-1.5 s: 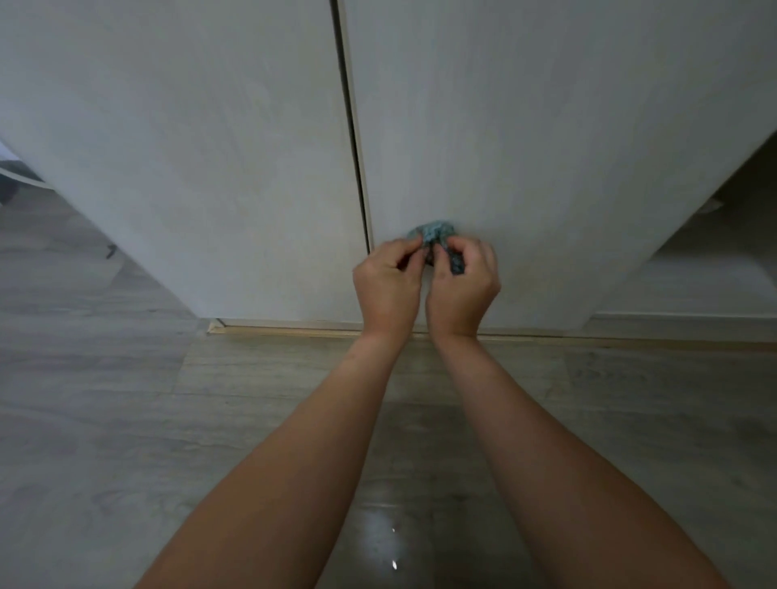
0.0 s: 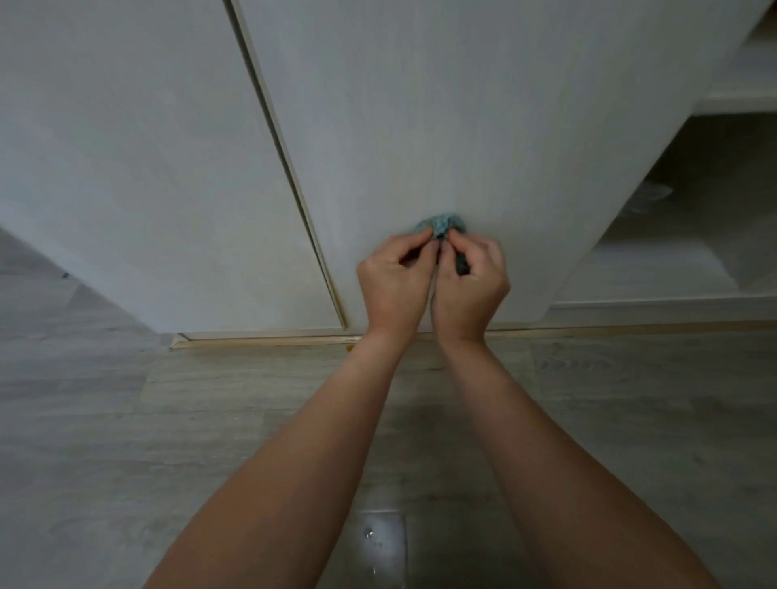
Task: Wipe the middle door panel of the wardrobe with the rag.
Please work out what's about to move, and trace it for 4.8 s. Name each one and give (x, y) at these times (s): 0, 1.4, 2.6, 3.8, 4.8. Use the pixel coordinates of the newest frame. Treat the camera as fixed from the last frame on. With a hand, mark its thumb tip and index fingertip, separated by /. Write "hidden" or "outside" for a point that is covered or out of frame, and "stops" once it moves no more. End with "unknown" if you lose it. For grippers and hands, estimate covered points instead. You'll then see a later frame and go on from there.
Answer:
green rag: (441, 231) (533, 258) (490, 293) (511, 284) (511, 310)
left hand: (431, 245)/(429, 231) (424, 281)/(381, 302) (465, 296)/(431, 290) (442, 258)/(356, 294) (438, 317)/(395, 252)
right hand: (453, 241)/(455, 231) (532, 251)/(548, 248) (500, 287)/(504, 279) (507, 296)/(517, 294) (519, 312)/(525, 313)

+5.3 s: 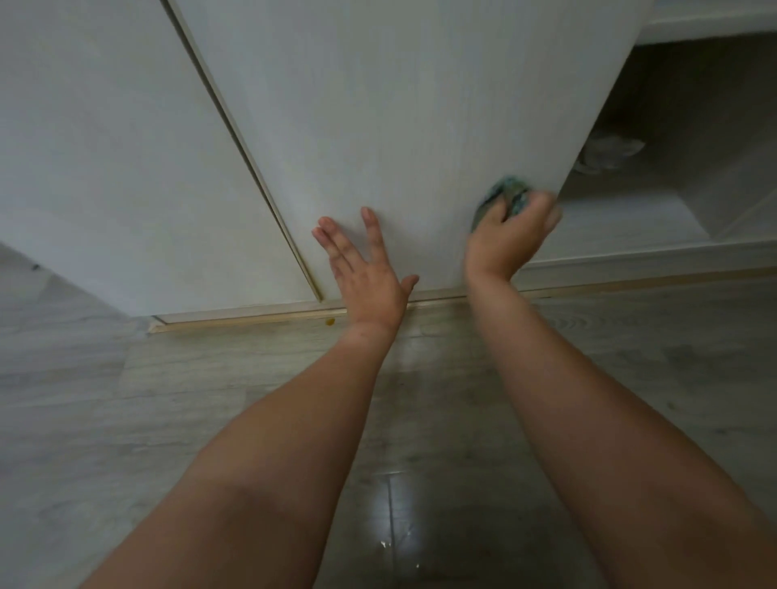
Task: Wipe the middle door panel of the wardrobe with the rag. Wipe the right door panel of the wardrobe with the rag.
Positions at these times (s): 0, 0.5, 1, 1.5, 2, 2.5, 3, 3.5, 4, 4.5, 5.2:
green rag: (503, 199) (529, 240) (443, 294) hidden hidden hidden hidden hidden hidden hidden hidden
left hand: (420, 275)/(356, 211) (431, 268)/(355, 212) (403, 286)/(371, 256) outside unknown
right hand: (506, 201)/(520, 202) (530, 246)/(545, 246) (445, 296)/(448, 288) unknown

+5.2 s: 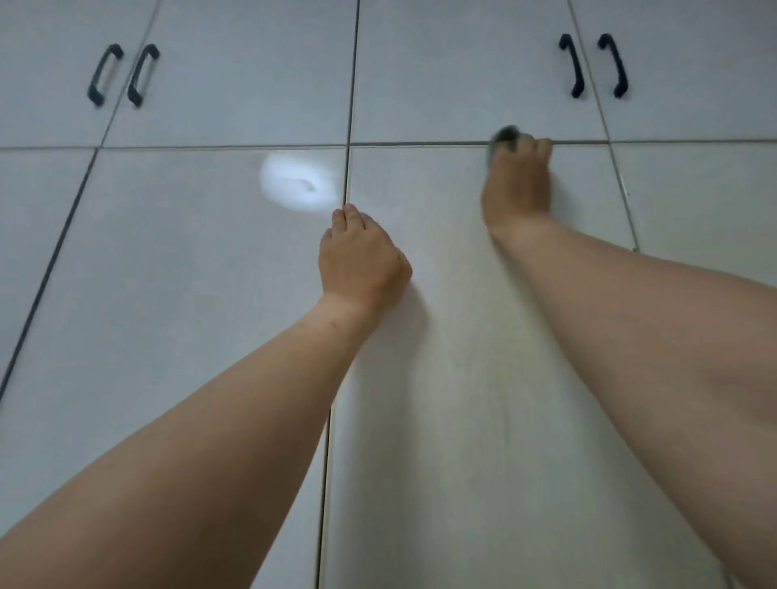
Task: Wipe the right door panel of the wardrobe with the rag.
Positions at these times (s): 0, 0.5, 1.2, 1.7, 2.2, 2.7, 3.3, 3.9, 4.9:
green rag: (504, 143) (592, 151) (483, 172) (445, 158) (468, 196) (536, 212) (360, 276) (377, 284) (626, 305)
left hand: (375, 247)/(351, 213) (383, 256)/(354, 217) (360, 253)/(343, 212) (355, 268)/(338, 220) (369, 264)/(345, 222) (381, 280)/(355, 242) (334, 298)/(318, 268) (336, 317)/(323, 275) (393, 370)/(356, 304)
right hand: (519, 162)/(516, 142) (597, 184)/(607, 146) (495, 188)/(491, 139) (441, 179)/(435, 169) (463, 222)/(459, 197) (533, 240)/(528, 219) (365, 295)/(357, 270) (388, 305)/(374, 281) (603, 311)/(616, 285)

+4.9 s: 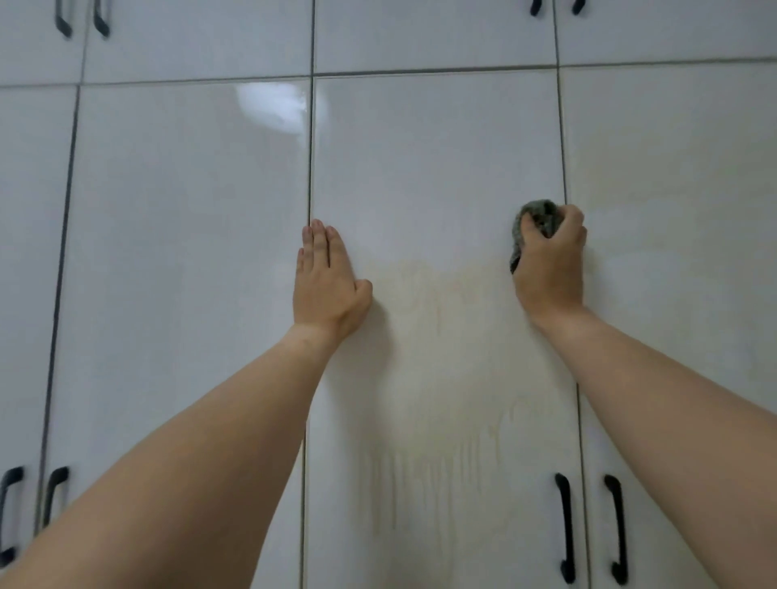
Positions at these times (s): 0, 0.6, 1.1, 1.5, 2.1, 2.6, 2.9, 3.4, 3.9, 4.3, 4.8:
green rag: (535, 223) (485, 243) (315, 230) (370, 237) (473, 245) (549, 260) (564, 274) (474, 313) (312, 327) (329, 359) (420, 355)
left hand: (353, 279)/(322, 227) (335, 307)/(305, 258) (306, 312)/(303, 265) (320, 312)/(304, 265) (365, 306)/(316, 269) (369, 303)/(316, 269) (364, 307)/(316, 268) (306, 349)/(285, 301) (294, 354)/(288, 311) (310, 377)/(289, 322) (377, 385)/(322, 341)
right hand: (517, 229)/(532, 207) (494, 265)/(494, 234) (324, 244)/(319, 227) (384, 259)/(375, 236) (484, 266)/(475, 236) (546, 262)/(551, 267) (564, 288)/(565, 267) (463, 320)/(468, 311) (325, 342)/(313, 328) (351, 374)/(336, 356) (426, 370)/(419, 347)

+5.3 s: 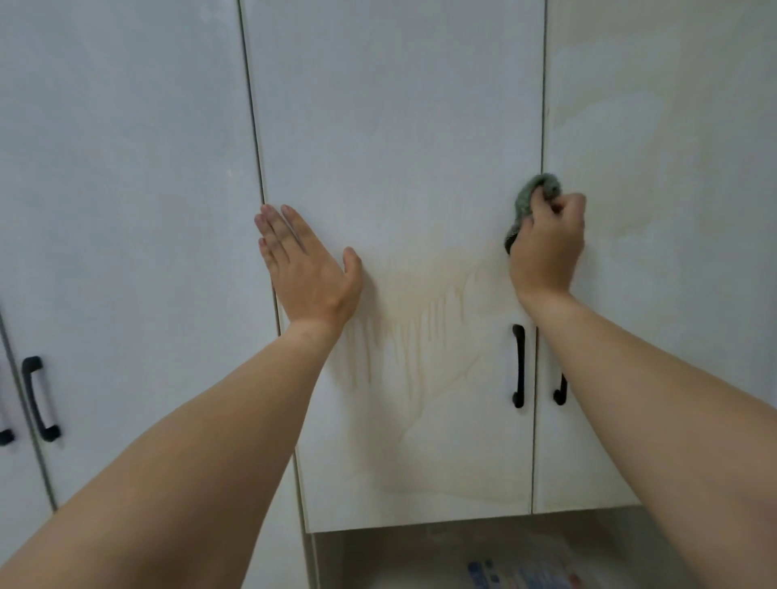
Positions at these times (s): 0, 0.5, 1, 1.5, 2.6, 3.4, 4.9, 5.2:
green rag: (535, 200) (357, 209) (263, 267) (351, 325) (399, 336) (302, 349) (485, 323) (526, 321)
left hand: (344, 252)/(280, 213) (251, 297)/(224, 242) (245, 298)/(222, 247) (314, 319)/(284, 271) (374, 315)/(343, 251) (265, 362)/(253, 307) (405, 382)/(383, 318) (448, 385)/(444, 320)
right hand: (527, 198)/(523, 213) (368, 230)/(358, 206) (278, 275)/(271, 263) (370, 332)/(360, 319) (410, 351)/(404, 341) (307, 360)/(305, 348) (490, 339)/(489, 325) (535, 343)/(528, 328)

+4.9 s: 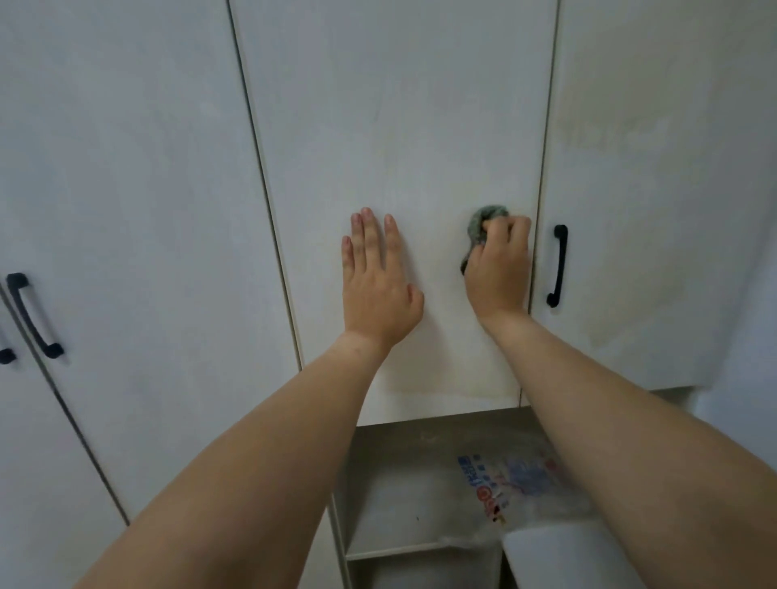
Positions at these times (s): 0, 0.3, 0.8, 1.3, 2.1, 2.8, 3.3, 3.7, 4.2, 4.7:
green rag: (484, 226) (527, 220) (531, 288) (484, 243) (448, 296) (322, 337) (324, 400) (320, 382) (340, 333) (353, 374)
left hand: (406, 287)/(382, 222) (448, 288)/(444, 223) (466, 280)/(460, 217) (462, 265)/(448, 217) (428, 283)/(438, 240) (307, 346)/(316, 332) (309, 410)/(317, 398) (314, 392)/(313, 385) (329, 345)/(329, 338) (344, 385)/(347, 379)
right hand: (490, 242)/(489, 228) (535, 243)/(528, 228) (538, 304)/(528, 300) (486, 253)/(481, 250) (448, 314)/(444, 306) (328, 343)/(326, 329) (329, 406)/(329, 405) (329, 385)/(326, 383) (351, 338)/(351, 325) (362, 378)/(358, 369)

